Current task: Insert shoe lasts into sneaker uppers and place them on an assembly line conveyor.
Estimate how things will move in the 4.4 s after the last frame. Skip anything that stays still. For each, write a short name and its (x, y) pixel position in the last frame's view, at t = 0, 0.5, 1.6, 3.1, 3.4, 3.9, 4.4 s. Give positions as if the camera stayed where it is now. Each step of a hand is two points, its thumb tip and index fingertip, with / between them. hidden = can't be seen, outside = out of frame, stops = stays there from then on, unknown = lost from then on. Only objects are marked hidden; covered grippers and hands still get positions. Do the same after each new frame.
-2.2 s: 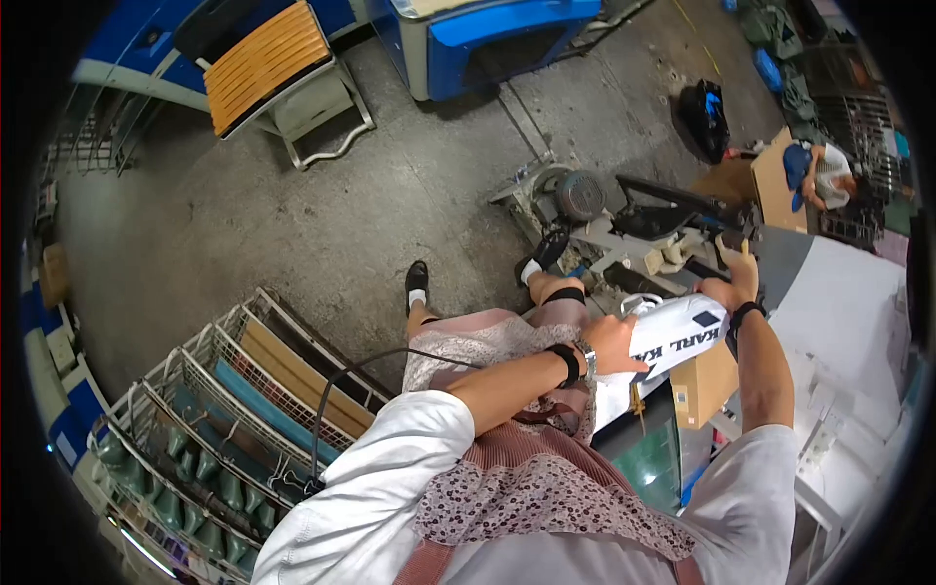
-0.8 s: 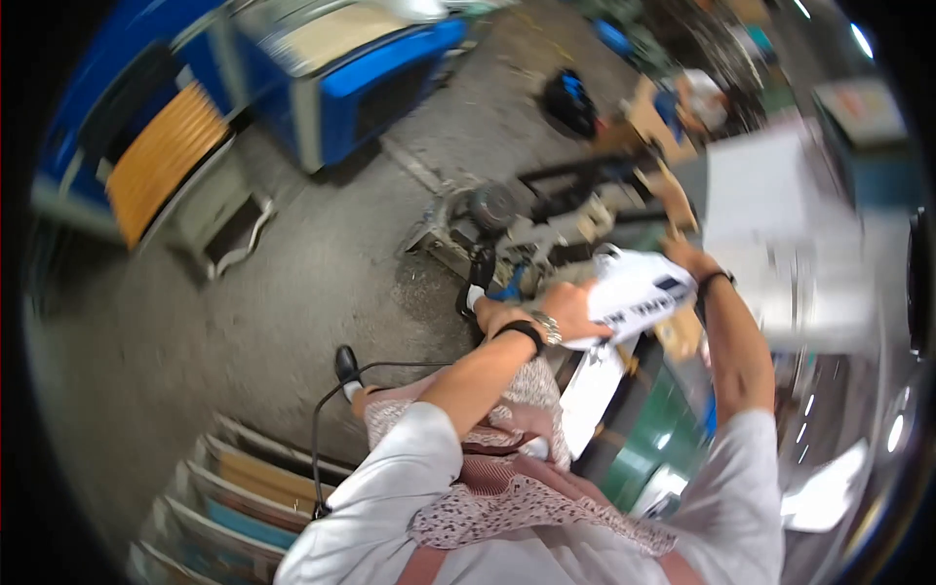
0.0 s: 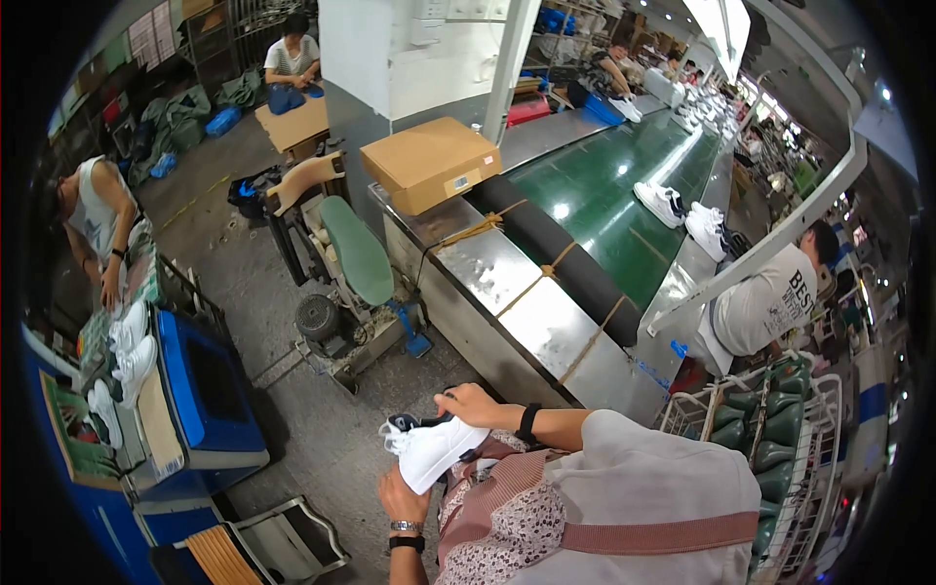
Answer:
white sneaker with navy heel: (434, 446) (457, 406) (467, 223) (523, 252) (532, 253) (536, 285) (508, 286)
left hand: (429, 484)/(398, 464) (441, 440)/(420, 423) (442, 207)/(474, 212) (517, 270)/(508, 246) (526, 275)/(515, 242) (535, 314)/(530, 274) (497, 300)/(485, 273)
right hand: (438, 398)/(444, 410) (474, 364)/(474, 366) (510, 217)/(500, 205) (510, 256)/(507, 264) (526, 255)/(520, 265) (538, 282)/(526, 305) (573, 268)/(560, 270)

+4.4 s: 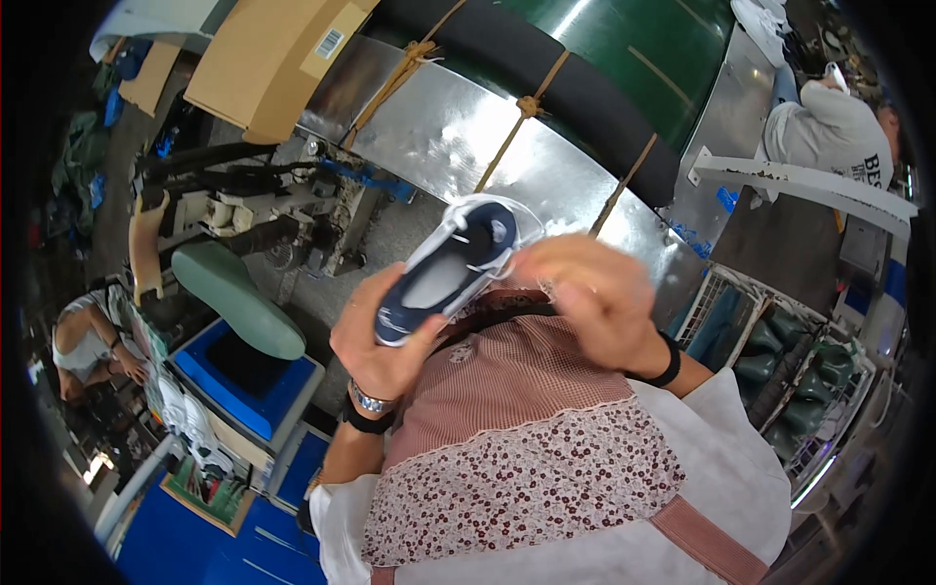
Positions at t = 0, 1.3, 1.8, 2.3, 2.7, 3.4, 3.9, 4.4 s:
white sneaker with navy heel: (446, 271) (497, 243) (502, 242) (463, 243) (447, 188) (472, 233) (501, 250) (504, 245)
left hand: (434, 312)/(398, 269) (489, 287)/(466, 245) (490, 289)/(467, 253) (444, 249)/(420, 220) (363, 191)/(368, 176) (479, 281)/(465, 239) (511, 314)/(497, 277) (496, 281)/(450, 209)
right hand: (557, 281)/(532, 269) (466, 269)/(463, 277) (478, 281)/(477, 286) (523, 236)/(509, 221) (591, 114)/(525, 153) (483, 288)/(484, 275) (489, 290)/(486, 313) (504, 255)/(496, 277)

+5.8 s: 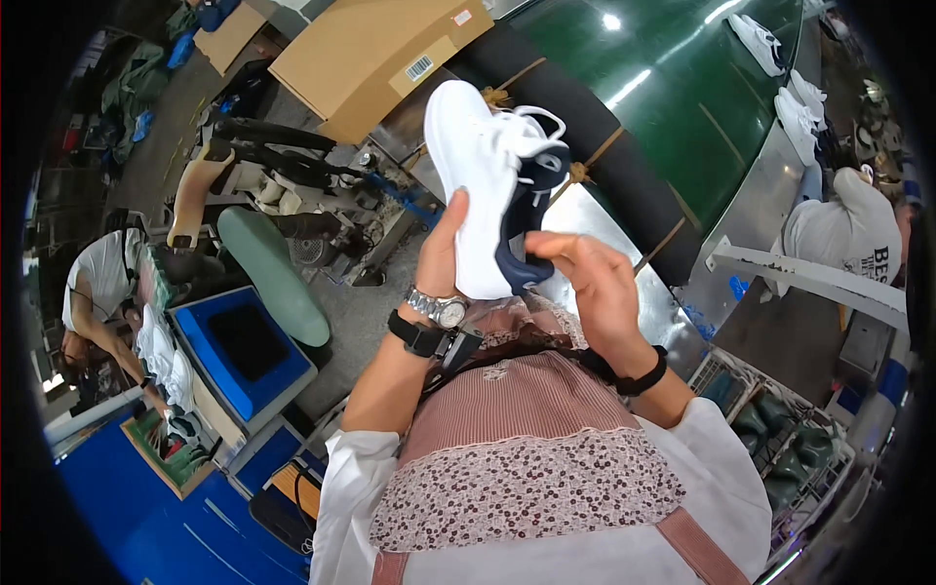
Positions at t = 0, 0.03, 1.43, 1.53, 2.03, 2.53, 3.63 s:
white sneaker with navy heel: (490, 187) (479, 193) (528, 200) (517, 185) (545, 195) (576, 256) (576, 258)
left hand: (442, 196)/(484, 191) (432, 194)/(481, 188) (467, 192)/(523, 188) (458, 190)/(517, 180) (504, 206)/(492, 217) (529, 226)/(525, 245) (538, 255)/(529, 214)
right hand: (565, 247)/(532, 259) (573, 241)/(536, 247) (570, 202)/(546, 221) (555, 213)/(578, 170) (549, 246)/(579, 160) (559, 293)/(562, 199) (548, 303)/(532, 221)

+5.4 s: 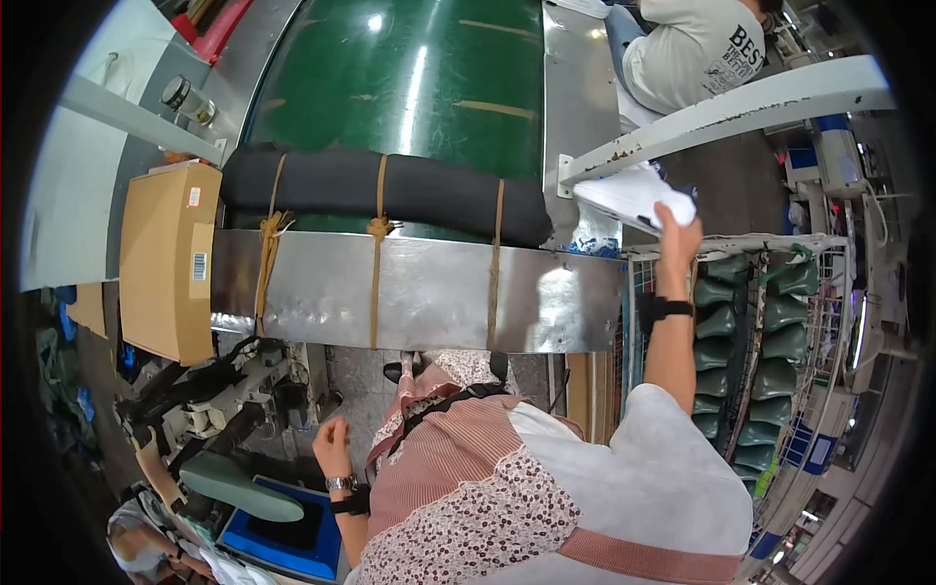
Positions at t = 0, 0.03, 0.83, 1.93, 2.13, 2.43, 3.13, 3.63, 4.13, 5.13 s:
white sneaker with navy heel: (636, 197) (641, 197) (576, 123) stops
green shoe last: (241, 487) (241, 487) (235, 492) (498, 257) (500, 266) (505, 302) (500, 288) stops
white sneaker with navy heel: hidden hidden hidden (268, 584) (268, 584) (273, 575) (270, 542) (271, 448) (238, 435) (243, 448)
green shoe last: hidden hidden hidden hidden hidden outside (240, 534) (236, 450) hidden hidden
left hand: (343, 421)/(344, 419) (340, 429)/(342, 428) (262, 499)/(252, 477) (302, 540)/(308, 545) (288, 583)/outside outside (273, 540)/(267, 542) (297, 460)/(280, 452) (259, 433)/(245, 420) (250, 460)/(239, 424)
right hand: (660, 206)/(680, 210) (664, 199)/(686, 203) (476, 267)/(485, 244) (466, 256)/(478, 219) (454, 289)/(460, 255) (478, 335)/(481, 300) (276, 459)/(276, 450) (259, 441)/(234, 389) (229, 467)/(180, 436) (243, 473)/(218, 431)

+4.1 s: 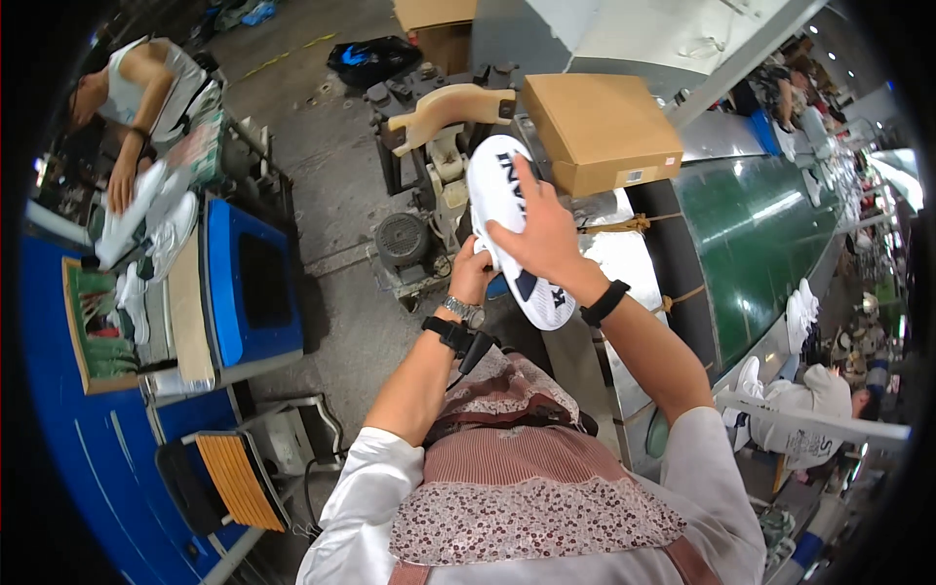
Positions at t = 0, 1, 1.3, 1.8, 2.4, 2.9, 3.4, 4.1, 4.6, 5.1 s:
white sneaker with navy heel: (518, 231) (517, 240) (529, 239) (529, 350) (776, 273) (838, 226) (829, 238) (805, 301) (791, 326) (813, 320)
green shoe last: hidden hidden hidden (478, 220) (617, 268) (713, 404) (680, 412) (690, 413) stops
left hand: (492, 251)/(495, 230) (469, 246)/(508, 227) (463, 252)/(485, 232) (457, 330)/(484, 325) (600, 256)/(625, 205) (803, 224)/(785, 189) (784, 244)/(780, 213) (718, 318)/(723, 288) (697, 323)/(703, 294) (702, 309)/(714, 294)
right hand: (495, 224)/(526, 154) (482, 242)/(520, 205) (485, 248)/(530, 201) (587, 276)/(539, 266) (609, 334)/(637, 276) (684, 426)/(718, 423) (662, 429)/(688, 432) (763, 314)/(757, 311) (728, 379)/(727, 375) (724, 422)/(734, 422)

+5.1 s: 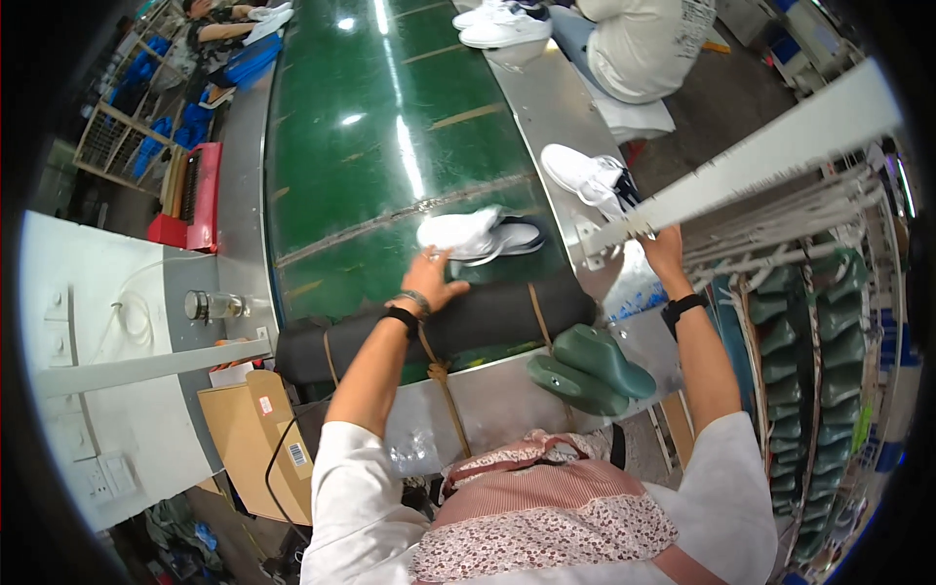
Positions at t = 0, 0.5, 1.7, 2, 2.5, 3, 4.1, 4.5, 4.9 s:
white sneaker with navy heel: (589, 180) (563, 158) (483, 213) (483, 213) (483, 213) (483, 213) hidden hidden hidden
green shoe last: (573, 386) (573, 386) (578, 394) (637, 335) (629, 235) (592, 221) hidden hidden hidden
green shoe last: (604, 361) (604, 361) (615, 379) (668, 308) (647, 210) (600, 202) hidden hidden hidden
left hand: (464, 285)/(446, 250) (460, 388)/(447, 371) (481, 417)/(473, 408) (464, 425)/(456, 419) (472, 456)/(462, 454) (484, 486)/(475, 487) outside outside outside
right hand: (643, 229)/(649, 207) (613, 190)/(617, 183) (580, 381)/(593, 356) (656, 307)/(676, 288) (634, 204)/(644, 180) (603, 173)/(606, 157) outside outside outside

